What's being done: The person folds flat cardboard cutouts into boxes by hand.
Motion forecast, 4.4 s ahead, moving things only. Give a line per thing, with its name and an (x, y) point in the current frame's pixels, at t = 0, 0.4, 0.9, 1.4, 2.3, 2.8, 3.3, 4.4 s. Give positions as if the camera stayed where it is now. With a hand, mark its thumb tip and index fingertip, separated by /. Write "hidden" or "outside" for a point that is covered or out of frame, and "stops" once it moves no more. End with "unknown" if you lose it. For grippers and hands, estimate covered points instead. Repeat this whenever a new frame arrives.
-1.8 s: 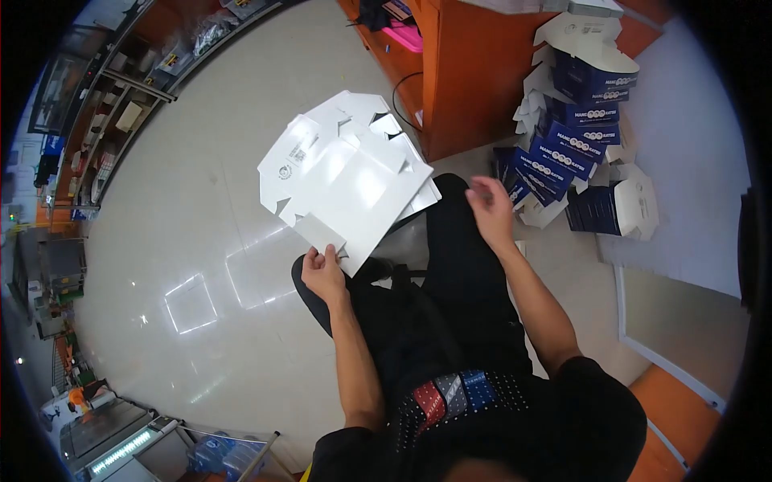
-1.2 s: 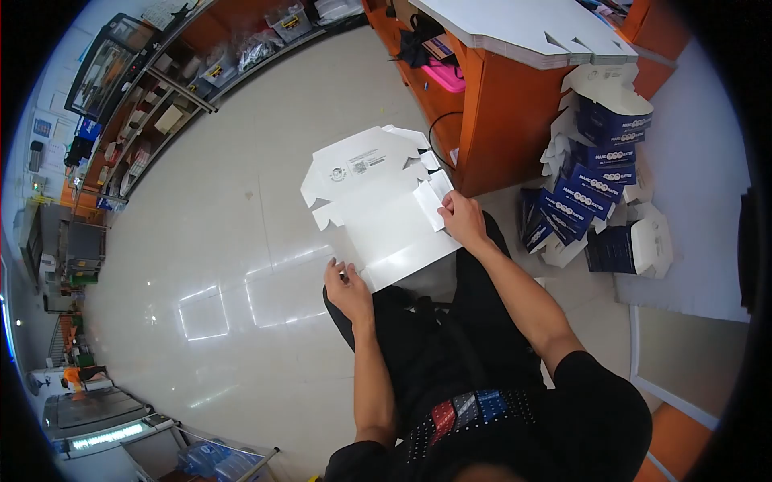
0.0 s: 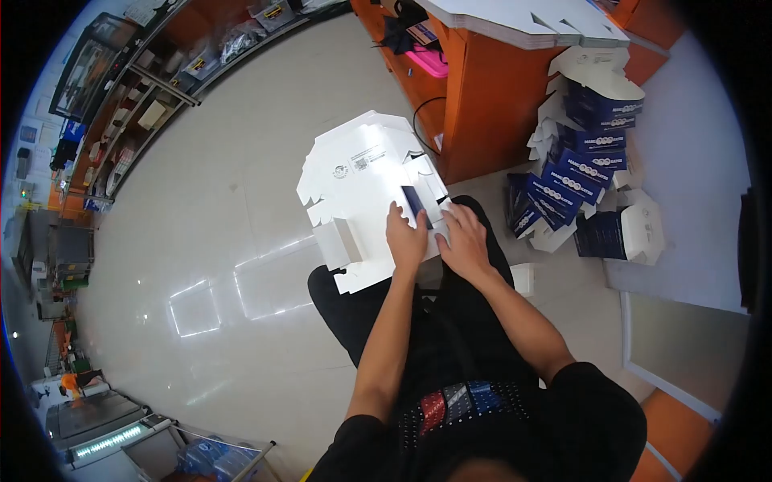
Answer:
blue and orange cardboard box: (372, 211) (377, 198) (354, 237) (324, 252) (319, 268) (319, 262) (352, 303) (358, 289)
left hand: (418, 213)/(398, 205) (398, 210)/(395, 206) (349, 250)/(368, 235) (363, 275)/(381, 260) (373, 284)/(392, 274) (413, 279)/(410, 264) (408, 285)/(399, 268) (369, 311)/(369, 270)
right hand: (438, 237)/(445, 211) (447, 249)/(457, 220) (414, 298)/(404, 275) (411, 300)/(399, 276) (414, 293)/(402, 281) (422, 283)/(414, 260) (407, 300)/(398, 287) (405, 321)/(393, 297)

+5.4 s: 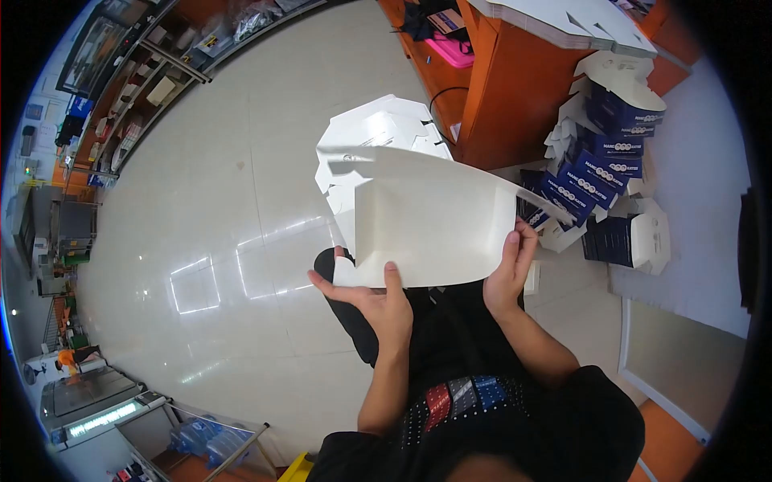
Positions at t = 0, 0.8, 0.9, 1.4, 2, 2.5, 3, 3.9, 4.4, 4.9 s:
blue and orange cardboard box: (428, 227) (472, 250) (474, 252) (477, 252) (478, 259) (490, 257) (486, 253) (489, 259) (469, 276) (576, 287)
left hand: (387, 265)/(308, 271) (409, 297)/(428, 259) (411, 302)/(430, 266) (419, 300)/(434, 275) (459, 280)/(448, 242) (468, 276)/(464, 239) (459, 272)/(451, 236) (459, 272)/(449, 239) (411, 261)/(413, 241) (408, 254)/(398, 235)
right hand: (513, 236)/(509, 220) (461, 245)/(455, 223) (465, 244)/(460, 224) (466, 255)/(461, 239) (474, 272)/(469, 253) (509, 263)/(524, 227) (490, 265)/(497, 261) (479, 284)/(488, 277) (526, 265)/(526, 239) (579, 313)/(587, 314)

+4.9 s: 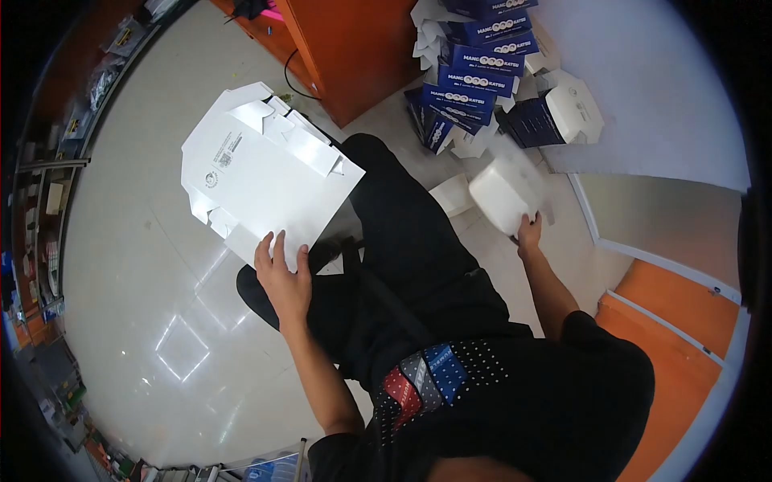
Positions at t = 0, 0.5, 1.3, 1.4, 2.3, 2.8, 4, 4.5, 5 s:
blue and orange cardboard box: (507, 193) (452, 196) stops
blue and orange cardboard box: (270, 175) (270, 175) (295, 212) (296, 211) (297, 205) (305, 208) (249, 240) (248, 257) (255, 287)
left hand: (300, 247)/(282, 234) (302, 260)/(292, 239) (282, 270)/(256, 271) (285, 267)/(256, 266) (293, 248)/(285, 242) (322, 201)/(305, 195) (219, 283)/(238, 246) (267, 286)/(282, 259) (323, 276)/(312, 254)
right hand: (525, 213)/(535, 210) (487, 197)/(504, 187) (355, 185)/(355, 161) (355, 185)/(349, 162) (336, 193)/(342, 186) (338, 186)/(345, 189) (344, 256)/(307, 268) (320, 283)/(288, 273) (306, 325)/(281, 327)

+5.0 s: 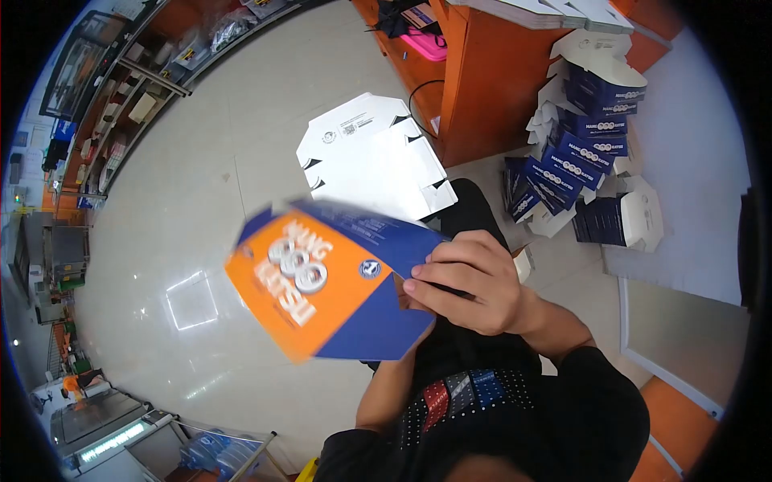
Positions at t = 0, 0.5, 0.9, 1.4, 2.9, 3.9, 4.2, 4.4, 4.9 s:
blue and orange cardboard box: (344, 265) (379, 281) (381, 265) (394, 279) (452, 217) (471, 237) (477, 251) (478, 251) (478, 244)
left hand: (425, 274)/(424, 253) (413, 276)/(413, 257) (393, 273)/(395, 240) (399, 278)/(409, 248) (398, 273)/(396, 227) (423, 285)/(431, 262) (442, 277)/(437, 249) (453, 266)/(440, 228) (452, 257)/(443, 225)
right hand: (423, 297)/(414, 286) (433, 293)/(422, 278) (438, 283)/(433, 273) (432, 298)/(419, 286) (478, 247)/(483, 235) (459, 243)/(454, 231) (468, 252)/(463, 237) (469, 255)/(464, 239) (494, 242)/(496, 218)

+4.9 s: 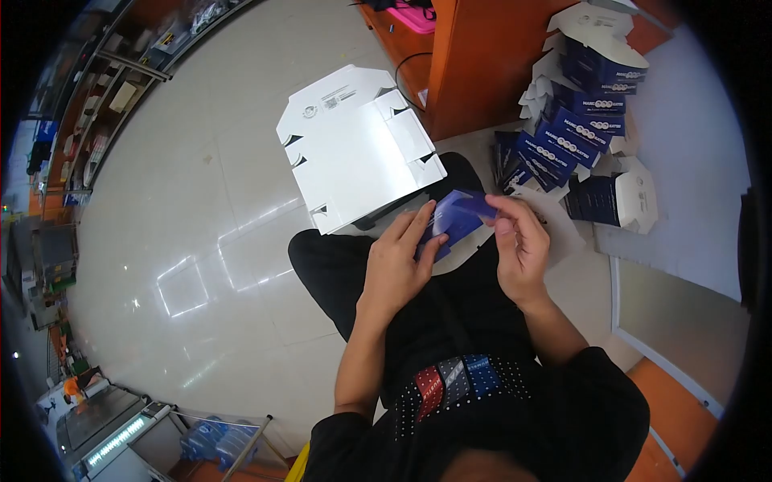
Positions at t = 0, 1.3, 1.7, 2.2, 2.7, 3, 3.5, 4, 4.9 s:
blue and orange cardboard box: (470, 223) (478, 237) (445, 236) (509, 226) (560, 214) (552, 257) (532, 225) stops
left hand: (442, 236)/(432, 202) (444, 246)/(429, 219) (389, 234)/(376, 213) (443, 209)/(442, 204) (488, 188)/(483, 184) (391, 205)/(381, 192) (352, 226)/(339, 201) (355, 223)/(336, 205) (352, 227)/(335, 206)
right hand: (488, 221)/(490, 195) (473, 243)/(472, 237) (482, 260)/(488, 251) (553, 240)/(549, 223) (585, 235)/(578, 225) (578, 266)/(574, 261) (556, 218)/(559, 213) (427, 188)/(423, 154) (410, 194)/(395, 170)

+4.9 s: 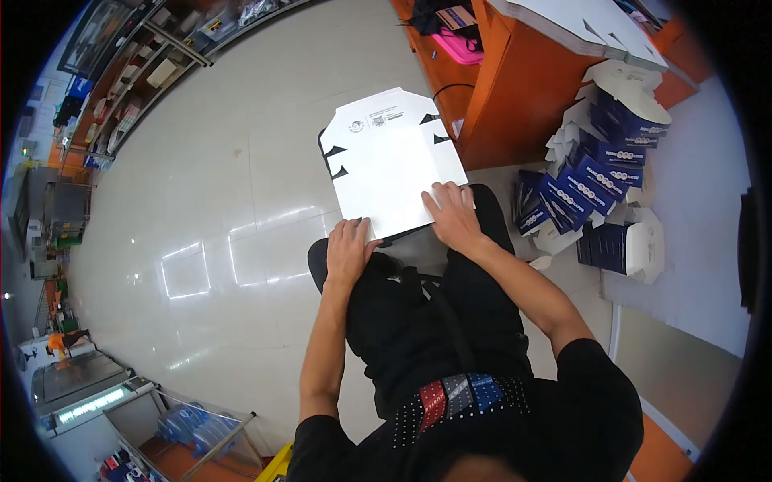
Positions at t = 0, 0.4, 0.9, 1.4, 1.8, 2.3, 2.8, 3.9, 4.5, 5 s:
stack of flat cardboard cutouts: (392, 163) (394, 165) (394, 159) (388, 152) (390, 157) (385, 159) (397, 193) (404, 216) (402, 216) (403, 234)
left hand: (379, 242)/(366, 220) (383, 246)/(371, 219) (383, 223)/(393, 209) (389, 188)/(383, 185) (393, 176)/(384, 164) (393, 216)/(397, 200) (400, 255)/(402, 211) (412, 259)/(402, 215) (416, 255)/(403, 209) (422, 254)/(411, 232)
right hand: (438, 219)/(427, 195) (435, 217)/(423, 203) (437, 209)/(421, 203) (407, 184)/(411, 180) (398, 174)/(389, 159) (392, 143)/(385, 122) (379, 151)/(368, 126) (399, 203)/(375, 175) (395, 188)/(376, 178) (415, 250)/(388, 239)

